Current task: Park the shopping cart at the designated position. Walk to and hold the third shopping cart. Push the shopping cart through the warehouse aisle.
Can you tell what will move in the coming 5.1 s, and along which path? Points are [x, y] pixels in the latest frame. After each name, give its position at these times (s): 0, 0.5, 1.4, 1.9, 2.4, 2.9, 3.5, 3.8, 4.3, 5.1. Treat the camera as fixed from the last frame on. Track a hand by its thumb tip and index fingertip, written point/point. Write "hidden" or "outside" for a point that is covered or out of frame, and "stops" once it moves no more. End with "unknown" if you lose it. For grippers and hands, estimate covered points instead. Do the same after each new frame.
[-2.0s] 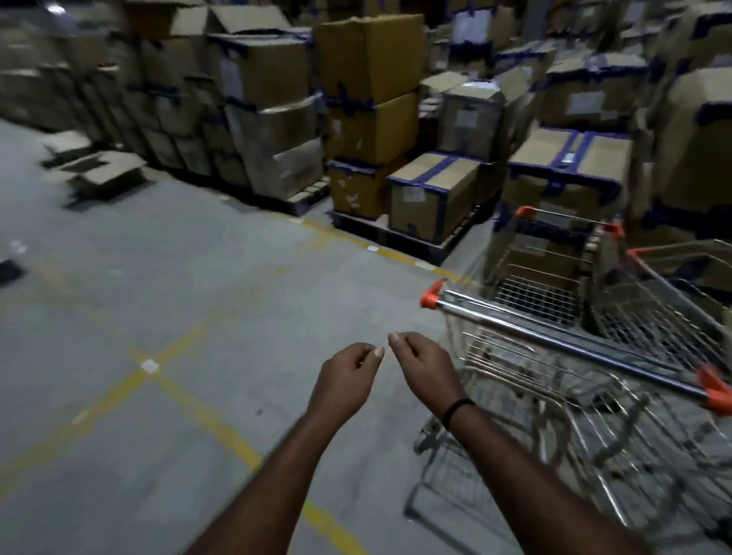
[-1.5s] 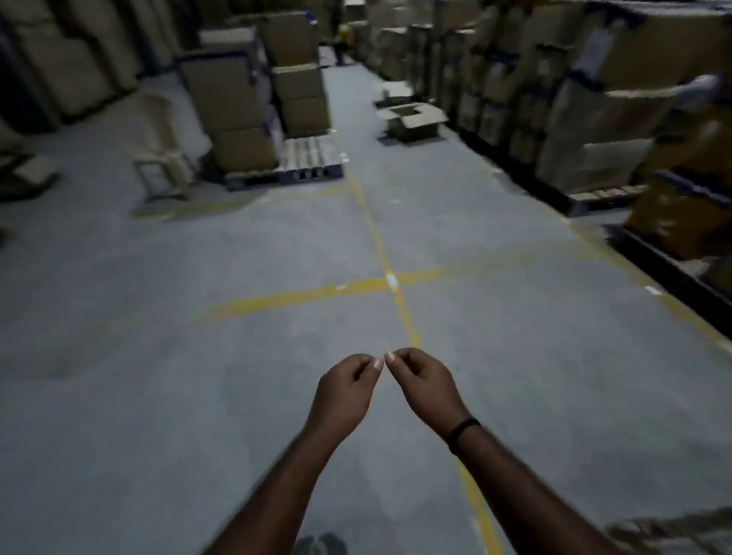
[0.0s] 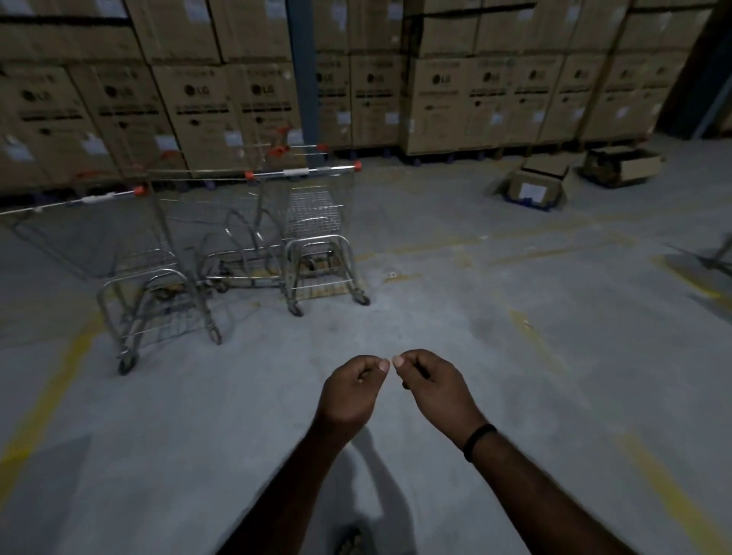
wire shopping cart with orange corners and white handle label: [311, 215] [311, 215] [311, 215] [293, 152] [298, 153] [315, 153] [339, 157] [360, 158] [388, 162] [423, 185]
left hand: [382, 365]/[389, 372] [327, 244]/[329, 256] [305, 154]/[306, 163] [290, 167]/[282, 182] [298, 170]/[285, 187] [303, 176]/[292, 189] [321, 176]/[309, 186] [337, 184]/[328, 189] [361, 183]/[352, 185] [385, 197]/[389, 202]
right hand: [394, 358]/[393, 370] [338, 240]/[341, 252] [313, 157]/[316, 163] [306, 165]/[316, 177] [309, 168]/[320, 183] [308, 174]/[327, 184] [324, 176]/[344, 190] [336, 175]/[354, 189] [359, 179]/[373, 197] [386, 200]/[387, 223]

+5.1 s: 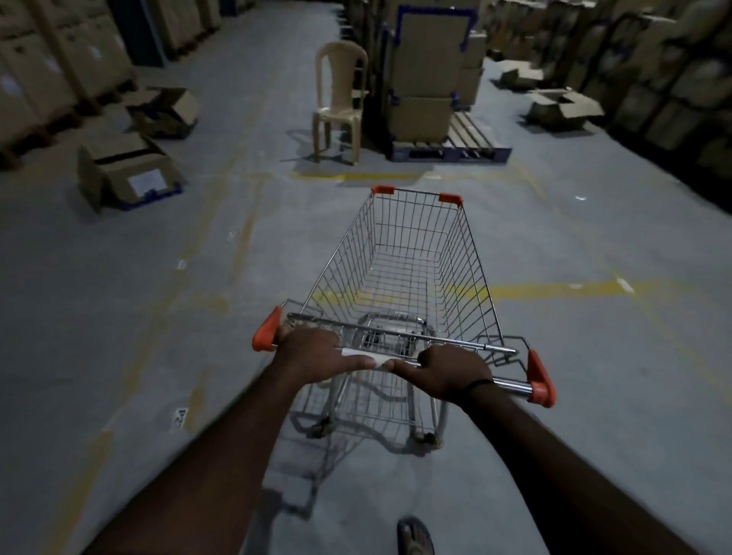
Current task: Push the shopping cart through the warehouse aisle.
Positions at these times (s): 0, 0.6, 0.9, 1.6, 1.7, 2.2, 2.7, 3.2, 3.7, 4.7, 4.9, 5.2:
wire shopping cart with orange corners and white handle label: [403, 286] [538, 288] [606, 285] outside outside outside outside outside outside outside outside outside
left hand: [376, 364]/[331, 360] [489, 356]/[438, 343] [551, 345]/[492, 331] [680, 333]/[616, 313] [694, 327]/[634, 308] outside/[689, 302] outside outside outside outside outside outside
right hand: [385, 365]/[434, 383] [493, 354]/[519, 387] [552, 344]/[570, 378] [686, 331]/[713, 375] [699, 326]/[728, 372] outside outside outside outside outside outside outside

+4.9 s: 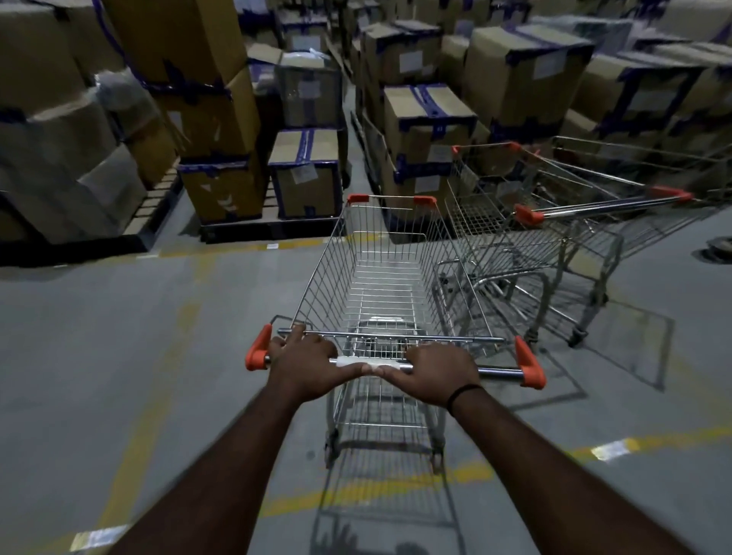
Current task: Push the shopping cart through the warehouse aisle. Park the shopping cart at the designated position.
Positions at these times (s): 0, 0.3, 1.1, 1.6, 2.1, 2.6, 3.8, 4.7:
wire shopping cart with orange corners and white handle label: [387, 291] [368, 240] [347, 190] [348, 190] [362, 200] [362, 200] hidden hidden
left hand: [369, 363]/[334, 360] [370, 299]/[333, 310] [373, 235]/[350, 244] [384, 230]/[368, 242] [477, 235]/[461, 256] outside unknown
right hand: [377, 372]/[415, 364] [378, 306]/[405, 302] [388, 236]/[408, 237] [387, 225]/[403, 240] [481, 231]/[476, 254] outside unknown

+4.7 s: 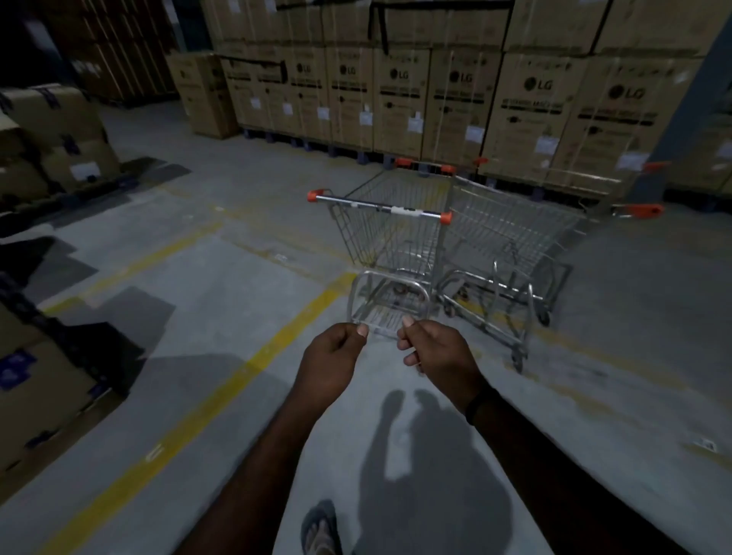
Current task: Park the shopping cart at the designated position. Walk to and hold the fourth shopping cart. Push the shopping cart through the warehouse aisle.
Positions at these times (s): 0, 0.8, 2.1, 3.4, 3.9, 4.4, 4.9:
wire shopping cart with orange corners: [395, 235] [395, 235] [406, 242] [393, 322] [393, 397] [386, 515] outside
left hand: [366, 323]/[363, 343] [364, 196]/[356, 202] [352, 211]/[331, 221] [203, 296]/[231, 298] [150, 324]/[182, 313] [101, 391]/[175, 376] [77, 517]/[171, 460]
right hand: [407, 318]/[398, 338] [375, 186]/[380, 199] [359, 211]/[377, 234] [191, 298]/[211, 340] [137, 331]/[129, 388] [84, 416]/[45, 493] outside

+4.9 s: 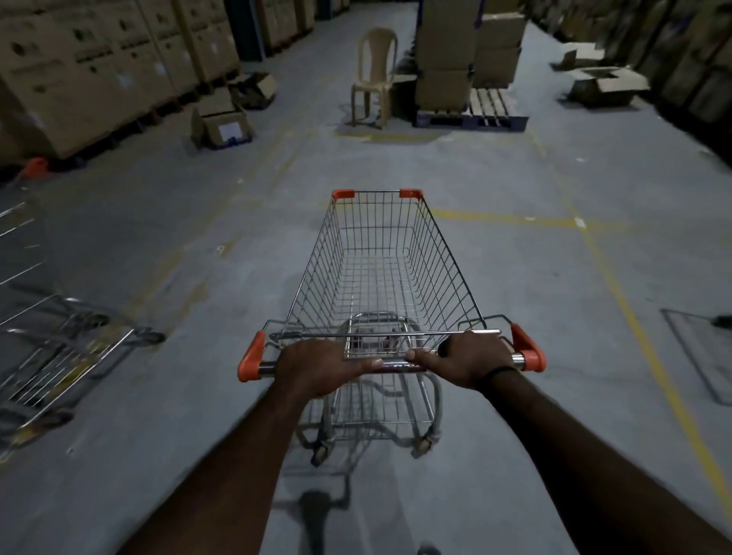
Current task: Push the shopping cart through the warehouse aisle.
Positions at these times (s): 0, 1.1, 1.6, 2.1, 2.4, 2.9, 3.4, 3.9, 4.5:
wire shopping cart with orange corners: [380, 284] [460, 189] [507, 169] [577, 152] [605, 146] [657, 130] [705, 117] outside outside
left hand: [384, 361]/[331, 377] [433, 219]/[408, 232] [478, 196]/[454, 205] [538, 174]/[507, 182] [564, 167]/[534, 172] [615, 149]/[589, 158] [664, 134]/[639, 144] [716, 121]/[688, 131] outside/[729, 116]
right hand: [407, 356]/[456, 371] [451, 230]/[482, 263] [492, 203]/[518, 236] [552, 181]/[572, 211] [577, 171]/[590, 202] [620, 145]/[634, 183] [665, 136]/[684, 156] [721, 121]/outside outside

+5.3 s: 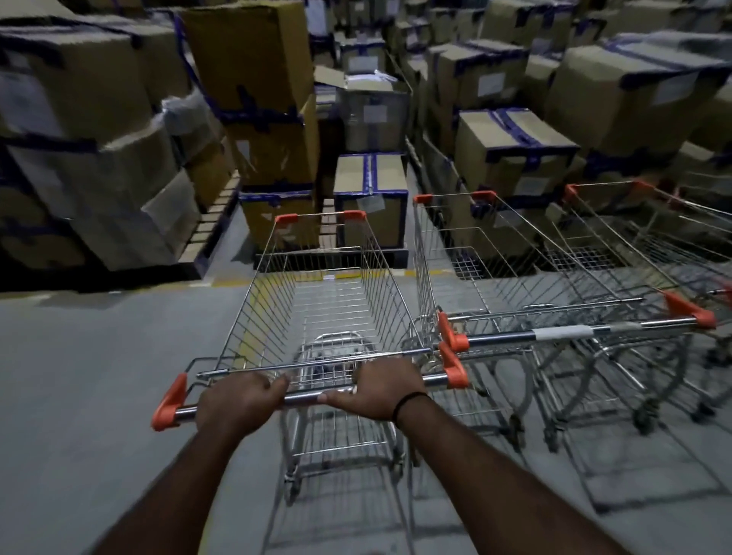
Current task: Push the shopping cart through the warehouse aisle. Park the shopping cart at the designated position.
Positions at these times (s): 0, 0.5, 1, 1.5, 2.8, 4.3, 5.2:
wire shopping cart with orange corners: [324, 312] [351, 276] [348, 261] [365, 250] [369, 259] hidden hidden
left hand: [290, 373]/[262, 399] [316, 323]/[287, 344] [339, 306]/[313, 324] [354, 288]/[331, 306] [391, 286]/[390, 276] unknown
right hand: [320, 401]/[372, 394] [339, 347]/[387, 356] [357, 323]/[397, 330] [374, 306]/[408, 315] [405, 299]/[437, 296] unknown

